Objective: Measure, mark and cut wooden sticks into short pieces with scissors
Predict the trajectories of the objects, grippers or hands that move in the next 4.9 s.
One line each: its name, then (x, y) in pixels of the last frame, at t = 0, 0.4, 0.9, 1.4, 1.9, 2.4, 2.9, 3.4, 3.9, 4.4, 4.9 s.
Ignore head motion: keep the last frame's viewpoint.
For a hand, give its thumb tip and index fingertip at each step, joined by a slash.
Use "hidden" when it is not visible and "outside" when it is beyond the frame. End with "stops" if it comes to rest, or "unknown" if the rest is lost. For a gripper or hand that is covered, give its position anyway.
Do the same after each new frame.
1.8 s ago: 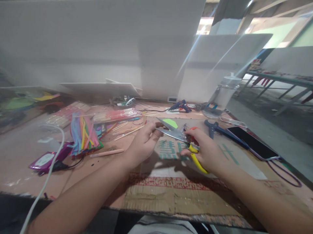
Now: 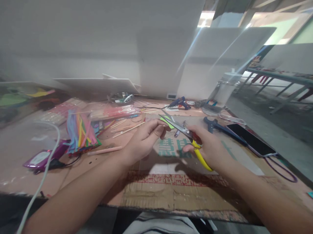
thin wooden stick: (163, 126) (157, 127) (158, 130) (158, 131) (162, 127) (162, 125) (157, 129) (158, 128) (162, 124) (158, 127) (158, 128)
left hand: (164, 125)/(168, 133) (164, 126)/(161, 137) (166, 130)/(170, 135) (168, 132)/(169, 138) (165, 129)/(169, 135) (163, 125)/(166, 132) (163, 130)/(164, 134) (166, 129)/(163, 136) (163, 124)/(164, 135) (166, 128)/(166, 132) (165, 130)/(168, 134)
right hand: (181, 144)/(184, 133) (179, 146)/(182, 135) (179, 150)/(180, 136) (180, 151)/(181, 136) (181, 146)/(183, 136) (181, 143)/(185, 131) (180, 151)/(181, 135) (179, 150)/(181, 137) (181, 143)/(185, 133) (180, 147)/(181, 135) (180, 147)/(181, 136)

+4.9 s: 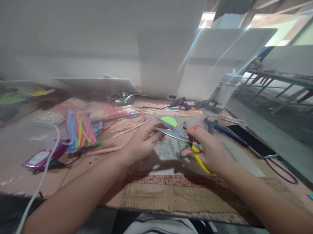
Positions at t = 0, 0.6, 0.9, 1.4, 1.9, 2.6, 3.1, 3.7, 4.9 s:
scissors with red and yellow handles: (188, 141) (189, 138) (189, 141) (189, 141) (187, 139) (177, 143) (176, 144) (191, 137) (180, 150)
thin wooden stick: (158, 129) (160, 127) (159, 128) (158, 129) (161, 127) hidden hidden (162, 126) (143, 110)
left hand: (166, 130)/(168, 134) (164, 128)/(169, 133) (166, 130)/(169, 134) (166, 130)/(169, 131) (164, 126)/(168, 133) (163, 127)/(148, 134) (159, 119)/(161, 133) (169, 128)/(171, 132) (144, 113)/(146, 112)
right hand: (181, 148)/(182, 136) (180, 147)/(184, 136) (180, 149)/(183, 137) (182, 155)/(183, 138) (181, 147)/(184, 138) (180, 149)/(175, 138) (179, 149)/(175, 139) (181, 149)/(186, 134) (180, 154)/(177, 145)

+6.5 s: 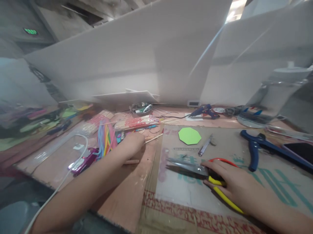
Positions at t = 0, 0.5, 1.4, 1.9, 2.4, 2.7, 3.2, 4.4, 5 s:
scissors with red and yellow handles: (205, 172) (210, 168) (229, 166) (224, 166) (233, 180) stops
blue-handled cutting pliers: (262, 144) (262, 144) (262, 144) (262, 144) (262, 144) (262, 144) (262, 144) (265, 140) (202, 168)
thin wooden stick: (151, 139) (179, 128) (182, 139) (191, 153) (199, 158) (193, 160) (189, 156) (188, 152) (188, 157)
left hand: (142, 146)/(140, 148) (183, 140)/(180, 143) (189, 163)/(183, 158) (186, 164)/(186, 167) (182, 168)/(184, 175) (190, 164)/(194, 168) (187, 159)/(192, 163) (184, 156)/(190, 158) (186, 167)/(196, 171)
right hand: (207, 178)/(201, 167) (215, 175)/(203, 159) (239, 170)/(220, 158) (223, 164)/(214, 159) (225, 166)/(213, 160) (203, 170)/(196, 166) (245, 171)/(224, 158) (254, 146)/(255, 135) (208, 175)/(199, 159)

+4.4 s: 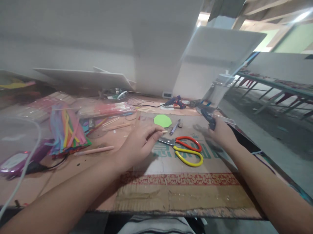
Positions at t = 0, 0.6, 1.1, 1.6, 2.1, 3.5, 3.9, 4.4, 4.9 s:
scissors with red and yellow handles: (178, 146) (178, 146) (178, 146) (178, 146) (178, 146) (178, 146) (174, 144) (176, 135) (178, 139)
blue-handled cutting pliers: (211, 122) (175, 139) (179, 144) (180, 143) (180, 138) (204, 129) (207, 130) stops
thin wooden stick: (163, 132) (163, 136) hidden hidden hidden (164, 130) (153, 120) (153, 121) (153, 127)
left hand: (161, 133)/(165, 134) (163, 140)/(170, 142) (161, 144)/(171, 147) (161, 145)/(176, 146) (165, 137)/(170, 140) (162, 132)/(164, 133) (153, 121)/(155, 122) (153, 122)/(156, 123) (159, 131)/(162, 134)
right hand: (205, 126)/(206, 119) (177, 146)/(172, 134) (178, 148)/(173, 135) (180, 147)/(175, 137) (178, 143)/(176, 134) (196, 128)/(199, 120) (185, 151)/(176, 138) (182, 144)/(176, 133) (170, 152)/(174, 137)

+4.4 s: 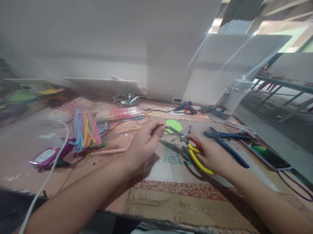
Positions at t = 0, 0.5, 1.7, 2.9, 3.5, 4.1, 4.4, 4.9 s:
scissors with red and yellow handles: (188, 142) (193, 147) (192, 151) (194, 147) (193, 148) (194, 150) (197, 144) (192, 148)
thin wooden stick: (165, 127) (165, 133) (165, 136) (164, 136) (164, 140) (173, 138) (171, 135) (163, 137)
left hand: (165, 128)/(167, 128) (171, 137)/(174, 140) (171, 141)/(173, 146) (174, 136)/(173, 141) (175, 139)/(174, 147) (172, 137)/(169, 152) (171, 132)/(176, 139) (172, 136)/(170, 144)
right hand: (193, 151)/(187, 139) (182, 159)/(186, 143) (179, 162)/(182, 148) (181, 159)/(185, 141) (179, 162)/(184, 142) (182, 157)/(186, 152) (185, 152)/(187, 141) (181, 157)/(184, 143)

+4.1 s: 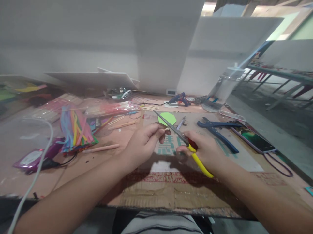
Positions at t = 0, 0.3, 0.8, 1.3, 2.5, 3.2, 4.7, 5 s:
scissors with red and yellow handles: (185, 140) (188, 133) (183, 138) (184, 139) (185, 139) (184, 137) (187, 136) (183, 137)
thin wooden stick: (165, 129) (163, 127) (155, 129) (154, 130) (157, 130) (155, 127) (160, 126) (154, 130)
left hand: (164, 129)/(161, 143) (162, 124)/(168, 130) (164, 128)/(162, 135) (163, 129)/(161, 139) (165, 131)/(162, 142) (169, 127)/(164, 136) (164, 128)/(163, 135) (165, 130)/(163, 138)
right hand: (175, 147)/(179, 142) (178, 142)/(181, 132) (174, 148)/(177, 134) (174, 151)/(178, 136) (176, 152)/(179, 136) (174, 148)/(179, 132) stops

